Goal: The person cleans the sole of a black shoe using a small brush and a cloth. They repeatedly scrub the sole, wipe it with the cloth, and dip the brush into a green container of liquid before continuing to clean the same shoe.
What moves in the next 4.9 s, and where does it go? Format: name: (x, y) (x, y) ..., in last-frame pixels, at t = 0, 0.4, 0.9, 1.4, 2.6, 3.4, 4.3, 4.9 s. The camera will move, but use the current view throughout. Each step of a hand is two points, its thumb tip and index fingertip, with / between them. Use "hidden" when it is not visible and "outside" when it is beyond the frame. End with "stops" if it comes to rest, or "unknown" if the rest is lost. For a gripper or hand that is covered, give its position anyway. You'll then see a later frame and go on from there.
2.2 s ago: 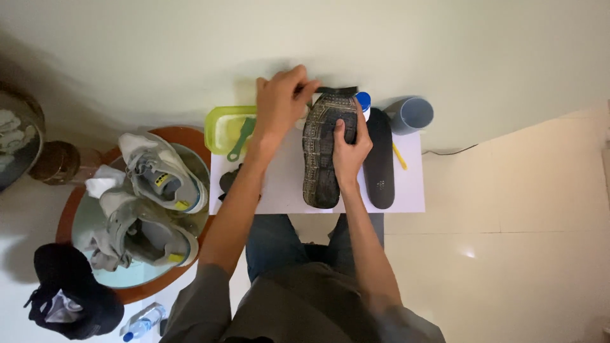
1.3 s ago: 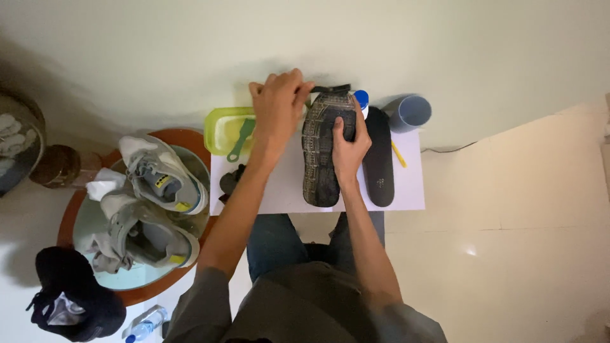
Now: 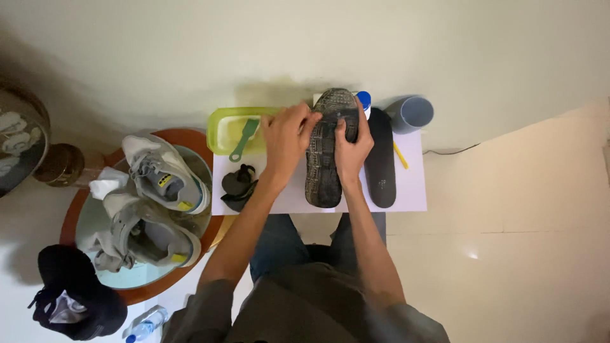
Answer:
black toothbrush: (322, 114) (303, 128) (316, 140) (323, 132) (332, 109) (337, 105) (340, 106) (310, 107)
left hand: (323, 115)/(309, 127) (304, 127)/(292, 138) (313, 138)/(318, 155) (317, 133)/(324, 149) (330, 100)/(319, 109) (333, 96)/(322, 106) (335, 99)/(322, 108) (308, 102)/(300, 105)
right hand: (341, 119)/(357, 97) (342, 117)/(358, 96) (343, 118)/(357, 100) (344, 116)/(359, 97) (346, 115)/(343, 116) (344, 118)/(356, 99) stops

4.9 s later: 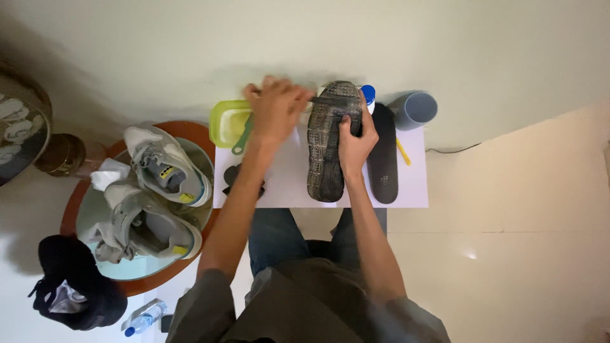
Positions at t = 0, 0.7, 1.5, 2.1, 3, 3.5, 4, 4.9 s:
black toothbrush: (315, 100) (338, 103) (312, 102) (327, 108) (306, 110) (320, 114) (317, 113) (250, 130)
left hand: (312, 95)/(304, 98) (334, 98)/(325, 105) (308, 99)/(300, 101) (326, 103)/(313, 114) (297, 105)/(304, 118) (334, 127)/(322, 108) (328, 124)/(317, 106) (242, 125)/(240, 134)
right hand: (347, 115)/(360, 92) (347, 108)/(342, 114) (348, 114)/(355, 94) (348, 113)/(363, 88) (343, 120)/(368, 95) (359, 118)/(382, 98) (348, 122)/(375, 96) (346, 121)/(380, 97)

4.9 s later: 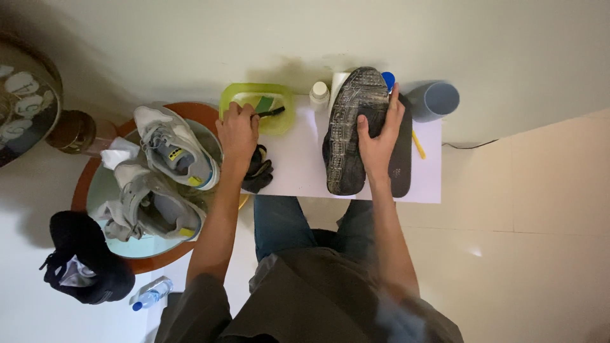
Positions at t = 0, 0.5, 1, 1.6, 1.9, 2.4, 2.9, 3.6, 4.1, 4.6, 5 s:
black toothbrush: (261, 114) (264, 119) (259, 117) (250, 104) (253, 107) (259, 125) (332, 111) (327, 94) (324, 100) (348, 106) (346, 106)
left hand: (253, 109)/(250, 118) (254, 115)/(250, 120) (249, 114)/(246, 116) (238, 109)/(245, 118) (239, 108)/(248, 122) (247, 140)/(251, 130) (333, 110)/(326, 109) (322, 88)/(312, 93) (319, 98)/(310, 100) (350, 104)/(334, 108) (349, 105)/(334, 109)
right hand: (362, 110)/(400, 86) (360, 110)/(393, 84) (361, 110)/(389, 84) (360, 110)/(389, 84) (359, 111)/(389, 86) (360, 111)/(389, 85) (361, 110)/(387, 85) stops

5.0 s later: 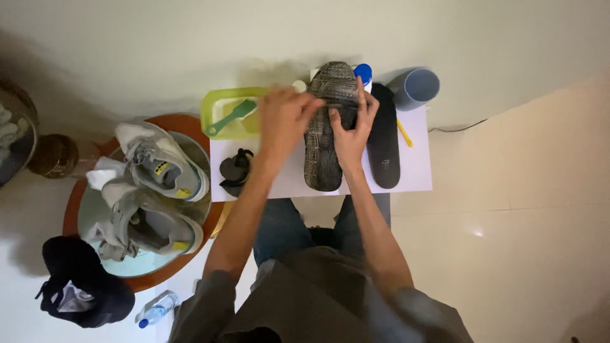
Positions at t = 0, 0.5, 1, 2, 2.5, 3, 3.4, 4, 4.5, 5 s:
black toothbrush: (323, 103) (327, 102) (302, 89) (334, 97) (313, 98) (292, 95) (298, 84) (332, 85) (323, 79) (315, 89)
left hand: (326, 102)/(312, 106) (325, 97)/(312, 105) (297, 83)/(287, 90) (333, 93)/(318, 101) (306, 95)/(292, 103) (286, 89)/(275, 102) (295, 79)/(282, 90) (332, 82)/(314, 97) (322, 74)/(304, 88) (318, 87)/(300, 99)

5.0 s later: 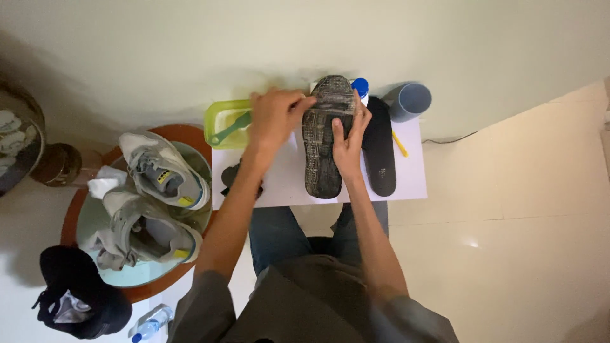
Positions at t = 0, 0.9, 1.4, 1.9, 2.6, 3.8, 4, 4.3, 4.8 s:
black toothbrush: (316, 101) (300, 115) (288, 113) (293, 114) (304, 110) (318, 123) (307, 121) (308, 118) (295, 131)
left hand: (320, 99)/(302, 110) (300, 111)/(281, 123) (287, 106)/(272, 123) (293, 109)/(277, 121) (305, 109)/(285, 120) (320, 121)/(301, 135) (310, 118)/(291, 131) (306, 117)/(290, 128) (293, 130)/(276, 142)
right hand: (338, 118)/(357, 93) (332, 120)/(356, 94) (323, 122)/(357, 93) (325, 123)/(356, 94) (325, 121)/(358, 93) (333, 130)/(363, 104) stops

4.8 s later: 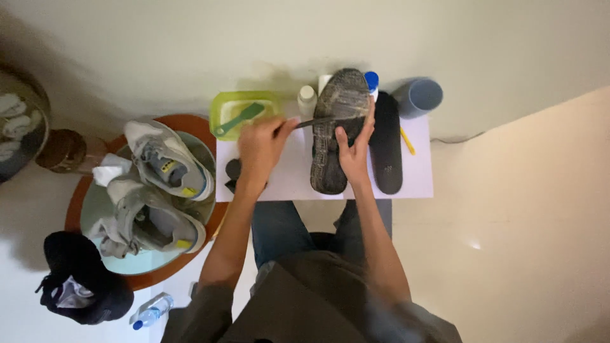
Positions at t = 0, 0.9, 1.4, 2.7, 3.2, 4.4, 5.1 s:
black toothbrush: (302, 124) (259, 127) (258, 128) (328, 179) (319, 193) stops
left hand: (299, 123)/(282, 135) (252, 139)/(254, 132) (250, 135)/(253, 128) (328, 183)/(330, 176) (316, 199)/(321, 193) (320, 206)/(326, 205) (323, 198)/(330, 203)
right hand: (338, 126)/(373, 100) (335, 152)/(384, 127) (334, 173)/(378, 140) (332, 174)/(357, 142) (332, 172)/(354, 145) (334, 171)/(354, 146) (342, 170)/(354, 146)

